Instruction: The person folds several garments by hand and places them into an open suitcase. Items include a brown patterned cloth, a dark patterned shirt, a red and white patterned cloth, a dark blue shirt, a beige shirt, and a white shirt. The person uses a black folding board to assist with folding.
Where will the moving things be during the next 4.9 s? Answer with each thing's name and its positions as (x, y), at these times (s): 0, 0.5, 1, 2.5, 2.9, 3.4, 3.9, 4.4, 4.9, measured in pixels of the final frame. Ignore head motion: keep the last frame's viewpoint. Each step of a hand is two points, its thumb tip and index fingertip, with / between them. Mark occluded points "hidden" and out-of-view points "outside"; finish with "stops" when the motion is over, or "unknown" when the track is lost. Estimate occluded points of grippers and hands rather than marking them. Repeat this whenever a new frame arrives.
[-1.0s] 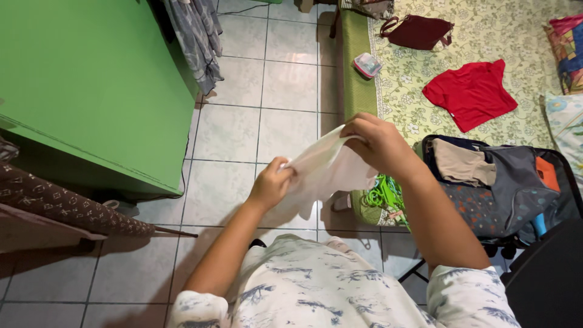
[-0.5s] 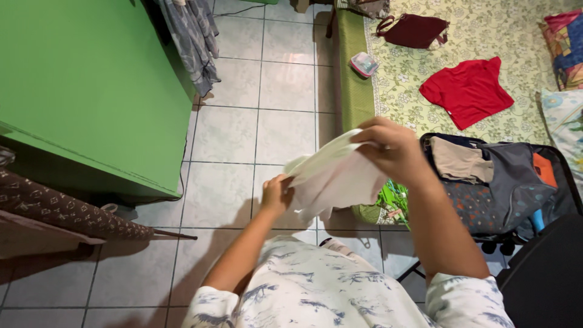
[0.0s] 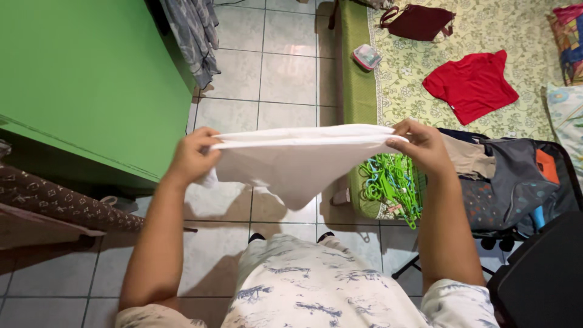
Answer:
white shirt: (301, 162) (298, 160) (298, 143) (292, 183) (291, 175) (334, 149) (435, 159) (531, 120) (459, 154)
left hand: (218, 152)/(222, 145) (212, 170)/(219, 164) (257, 167)/(272, 158) (255, 139)/(261, 141) (262, 150)/(246, 135) (295, 138)/(300, 123) (407, 120)/(405, 109) (478, 126)/(487, 112) (438, 187)/(440, 182)
right hand: (389, 141)/(393, 140) (383, 125)/(389, 115) (405, 108)/(404, 109) (341, 165)/(324, 167) (338, 158)/(341, 145) (387, 153)/(384, 145) (511, 157)/(508, 156) (578, 145)/outside (506, 179)/(499, 177)

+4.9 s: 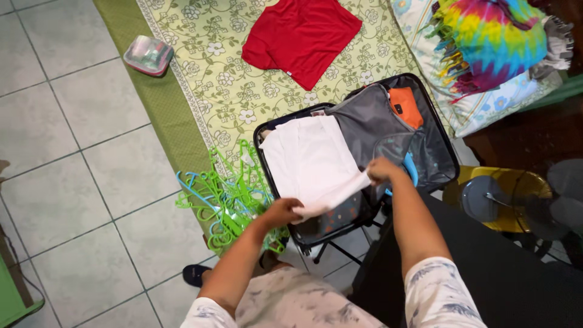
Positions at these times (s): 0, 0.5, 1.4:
white shirt: (312, 164) (301, 122) (295, 122)
left hand: (300, 218)/(302, 209) (292, 144)/(285, 124) (300, 168)/(301, 152)
right hand: (368, 175)/(363, 172) (315, 133)/(328, 116) (368, 159)/(373, 157)

